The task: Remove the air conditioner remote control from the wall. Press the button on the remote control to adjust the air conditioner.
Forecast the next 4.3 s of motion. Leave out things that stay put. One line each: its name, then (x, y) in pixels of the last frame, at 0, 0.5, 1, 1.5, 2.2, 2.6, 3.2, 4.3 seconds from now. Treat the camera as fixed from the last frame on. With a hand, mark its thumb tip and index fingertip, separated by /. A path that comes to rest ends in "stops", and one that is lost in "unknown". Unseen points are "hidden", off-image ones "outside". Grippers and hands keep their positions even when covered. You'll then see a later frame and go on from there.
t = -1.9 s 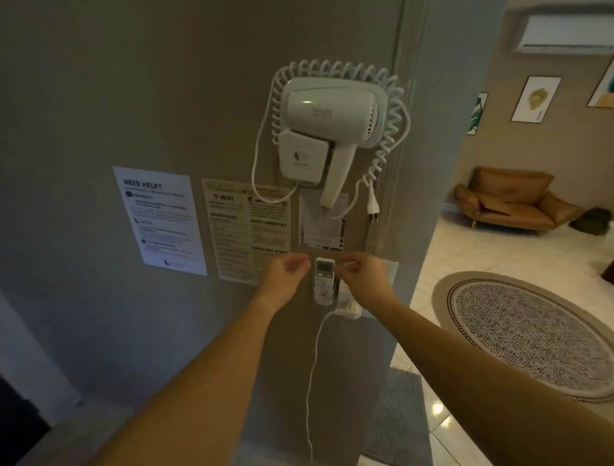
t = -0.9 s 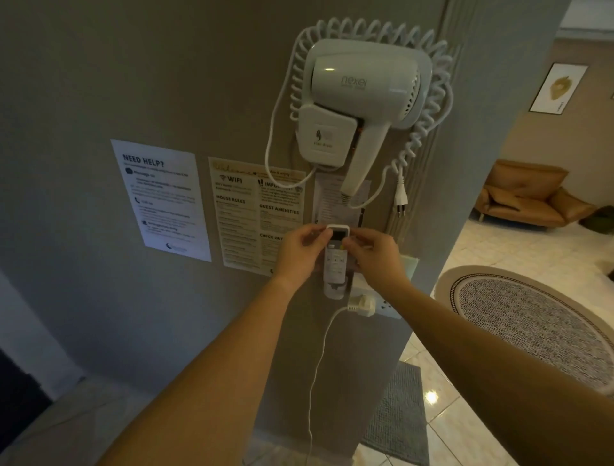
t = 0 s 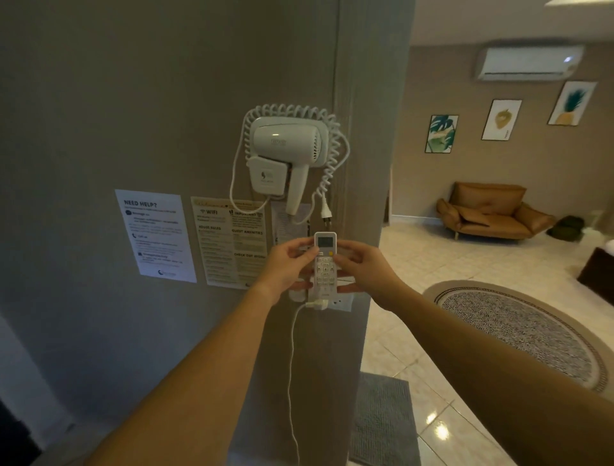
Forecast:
white air conditioner remote control: (326, 266) (446, 253) outside outside outside outside outside outside
left hand: (318, 250)/(319, 240) (438, 233)/(432, 227) outside outside outside outside outside outside
right hand: (337, 258)/(331, 246) (460, 244)/(451, 227) outside outside outside outside outside outside

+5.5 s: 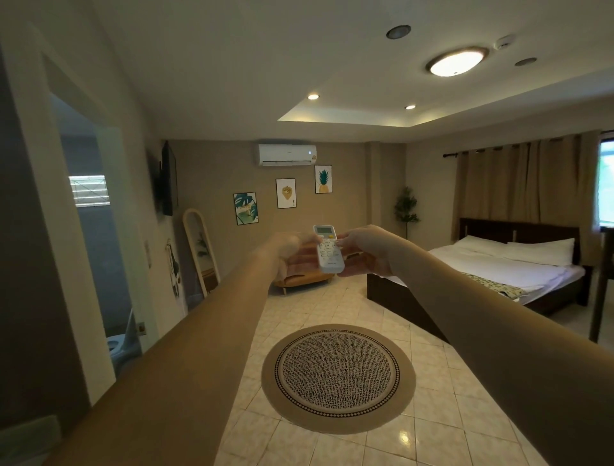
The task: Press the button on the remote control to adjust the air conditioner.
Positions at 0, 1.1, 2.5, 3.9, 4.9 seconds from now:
white air conditioner remote control: (328, 248) (327, 250) (343, 246) (360, 263) (213, 295)
left hand: (322, 244)/(321, 247) (321, 246)/(319, 238) (337, 243)/(334, 227) (354, 259)/(350, 243) (203, 294)/(205, 272)
right hand: (338, 247)/(333, 244) (335, 246)/(331, 240) (354, 244)/(348, 228) (373, 262)/(364, 246) (229, 293)/(220, 274)

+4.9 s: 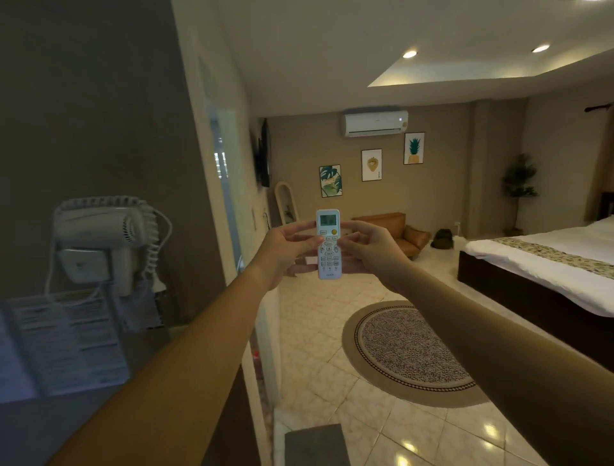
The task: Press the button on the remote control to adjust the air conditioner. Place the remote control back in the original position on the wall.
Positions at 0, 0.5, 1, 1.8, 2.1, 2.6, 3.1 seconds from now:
white air conditioner remote control: (329, 244) (235, 271) (155, 299) (128, 337) (134, 342) (146, 350) (149, 358)
left hand: (322, 242)/(322, 226) (226, 270)/(228, 253) (147, 297)/(148, 280) (119, 338)/(118, 321) (128, 345)/(126, 329) (139, 353)/(141, 339) (140, 344)/(145, 343)
right hand: (342, 244)/(334, 228) (245, 269)/(241, 252) (163, 296)/(164, 279) (137, 332)/(136, 317) (141, 338)/(141, 326) (155, 347)/(154, 336) (158, 351)/(158, 344)

